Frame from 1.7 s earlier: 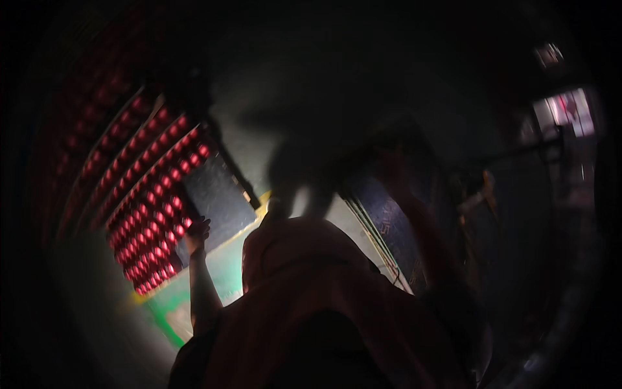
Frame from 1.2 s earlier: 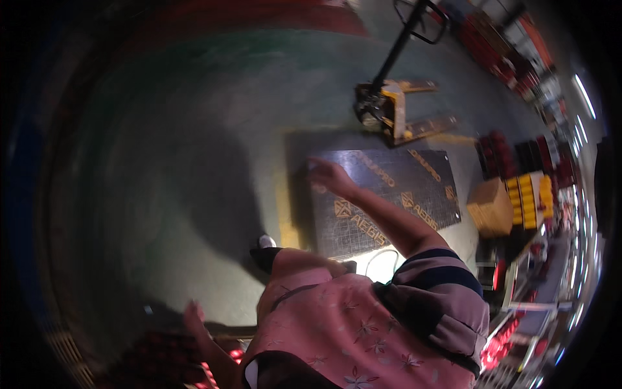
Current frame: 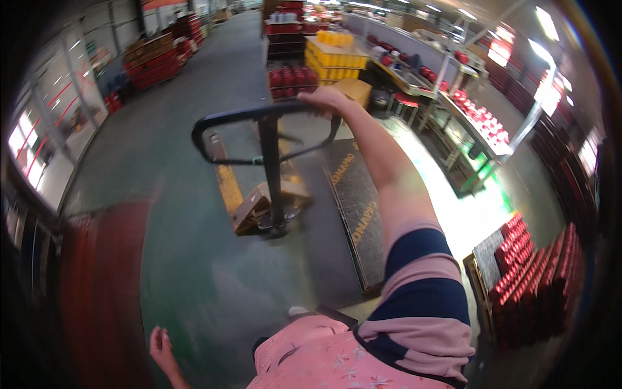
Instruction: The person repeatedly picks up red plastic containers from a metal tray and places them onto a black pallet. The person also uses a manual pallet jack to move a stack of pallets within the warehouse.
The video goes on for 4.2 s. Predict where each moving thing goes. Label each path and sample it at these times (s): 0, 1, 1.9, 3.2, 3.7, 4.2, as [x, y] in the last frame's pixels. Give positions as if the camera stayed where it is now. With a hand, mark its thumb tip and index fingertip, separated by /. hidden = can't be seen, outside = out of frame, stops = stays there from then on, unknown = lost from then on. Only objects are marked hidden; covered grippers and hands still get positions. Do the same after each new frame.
yellow manual pallet jack: [264, 199] [238, 316] outside hidden hidden hidden
left hand: [163, 335]/[156, 326] [196, 352]/[186, 358] outside unknown
right hand: [298, 97]/[312, 110] outside unknown

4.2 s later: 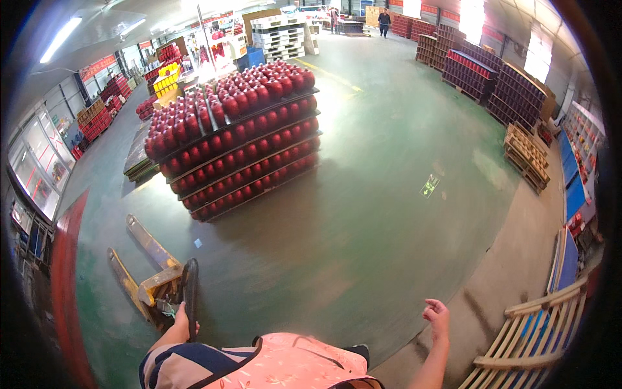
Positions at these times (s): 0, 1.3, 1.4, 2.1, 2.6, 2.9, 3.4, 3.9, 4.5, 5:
yellow manual pallet jack: [157, 286] [427, 139] [432, 130] [433, 80] [434, 64] [445, 53] [452, 67] [454, 76] [455, 73] [479, 107]
left hand: [182, 301]/[196, 314] [405, 172]/[411, 182] [413, 164]/[418, 174] [433, 111]/[438, 115] [452, 90]/[454, 94] [473, 87]/[476, 90] [484, 94]/[484, 98] [472, 80]/[473, 83] [483, 88]/[481, 90] [533, 140]/[529, 142]
right hand: [427, 309]/[427, 301] [472, 129]/[469, 128] [463, 118]/[459, 117] [423, 87]/[417, 85] [431, 84]/[431, 83] [435, 73]/[433, 70] [436, 66]/[434, 65] [432, 65]/[430, 64] [463, 87]/[463, 85] [501, 115]/[500, 112]

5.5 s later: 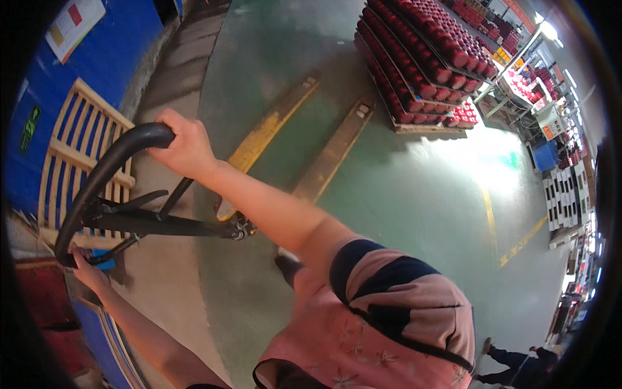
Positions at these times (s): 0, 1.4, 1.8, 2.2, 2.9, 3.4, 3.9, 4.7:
yellow manual pallet jack: [260, 199] [270, 75] [302, 57] [324, 50] [346, 49] [358, 70] [358, 70] hidden
left hand: [72, 245]/[75, 244] outside outside outside outside [291, 11]/[291, 14] [419, 113]/[417, 116] [508, 129]/[506, 131]
right hand: [149, 147]/[157, 129] outside outside outside outside [390, 34]/[397, 38] [483, 148]/[483, 154] [522, 178]/[520, 180]

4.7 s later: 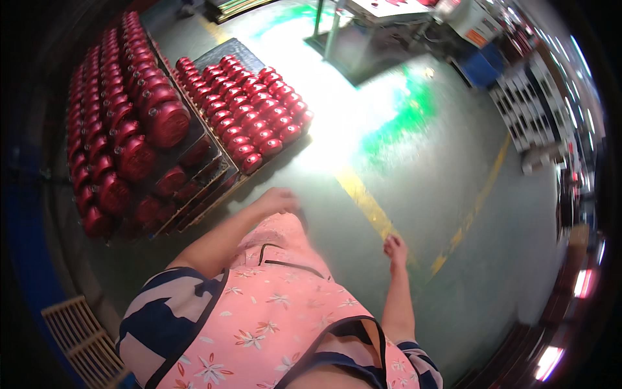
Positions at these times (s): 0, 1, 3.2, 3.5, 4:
pair of red round bottles: hidden [301, 107] [365, 33] [382, 5] outside
pair of red round bottles: hidden [287, 81] [418, 31] [431, 17] outside
left hand: [297, 201]/[296, 203] [321, 123]/[315, 129] [370, 24]/[369, 22] outside outside
right hand: [390, 238]/[389, 236] [327, 73]/[312, 73] [417, 30]/[413, 26] [432, 15]/[430, 11] outside

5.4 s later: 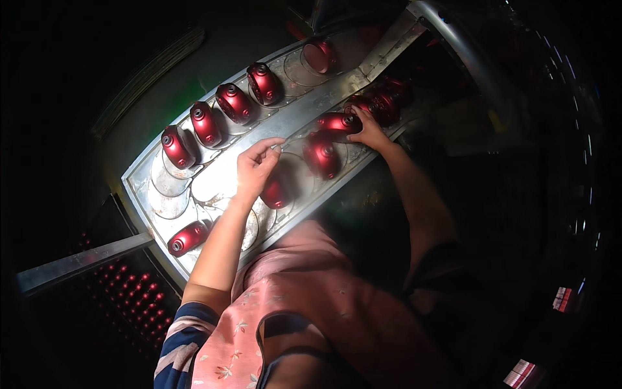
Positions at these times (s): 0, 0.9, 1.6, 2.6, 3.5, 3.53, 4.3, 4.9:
pair of red round bottles: hidden hidden [177, 358] [177, 336] [175, 366] [175, 367] [215, 347] [184, 219]
pair of red round bottles: hidden hidden [161, 361] [158, 333] [149, 353] [146, 355] [271, 348] [370, 105]
left hand: [274, 151]/[277, 141] [326, 199]/[326, 189] [231, 361]/[226, 360] [181, 329]/[175, 328] [190, 365]/[186, 364] [190, 367]/[186, 366] [206, 356]/[201, 351] [173, 227]/[162, 213]
right hand: [346, 135]/[348, 103] [383, 131]/[391, 120] [212, 333]/[197, 328] [169, 318]/[168, 322] [174, 340]/[168, 342] [173, 343]/[164, 345] [286, 312]/[277, 303] [361, 109]/[354, 98]

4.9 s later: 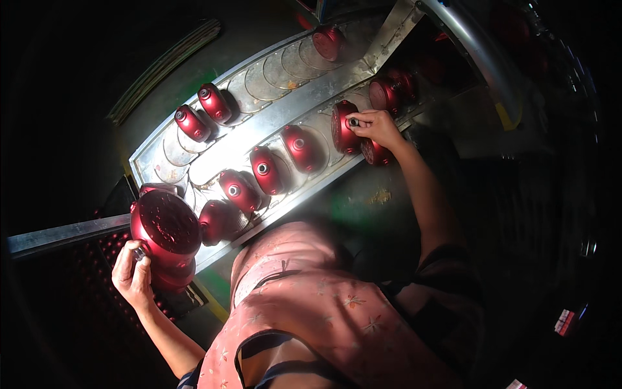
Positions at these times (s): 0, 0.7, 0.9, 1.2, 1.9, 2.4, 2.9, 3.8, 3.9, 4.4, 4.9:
pair of red round bottles: [165, 236] [254, 88] [254, 88] [233, 90] [233, 90] hidden hidden hidden hidden hidden hidden
pair of red round bottles: [358, 135] [381, 84] [381, 84] [381, 84] hidden hidden hidden hidden hidden hidden hidden
pair of red round bottles: [163, 316] [163, 316] [163, 316] [163, 316] [163, 316] [163, 316] [163, 316] [160, 317] [161, 325] [145, 346] [151, 349]
pair of red round bottles: [151, 300] [151, 300] [151, 300] [151, 300] [151, 300] [151, 300] [151, 300] [150, 305] [150, 309] [132, 326] [175, 348]
left hand: [145, 256]/[137, 243] [265, 61]/[264, 56] [259, 66]/[258, 59] [226, 65]/[225, 61] [184, 305]/[184, 298] [177, 338]/[176, 337] [169, 317]/[165, 318] [165, 320]/[163, 319] [166, 328]/[164, 327] [150, 351]/[146, 348] [148, 347]/[143, 344]
right hand: [355, 132]/[347, 119] [380, 78]/[382, 66] [405, 121]/[408, 106] [413, 159]/[417, 143] [202, 281]/[187, 272] [157, 312]/[147, 309] [151, 295]/[144, 296] [154, 304]/[153, 307] [153, 308]/[151, 311] [140, 331]/[136, 330] [176, 351]/[170, 342]

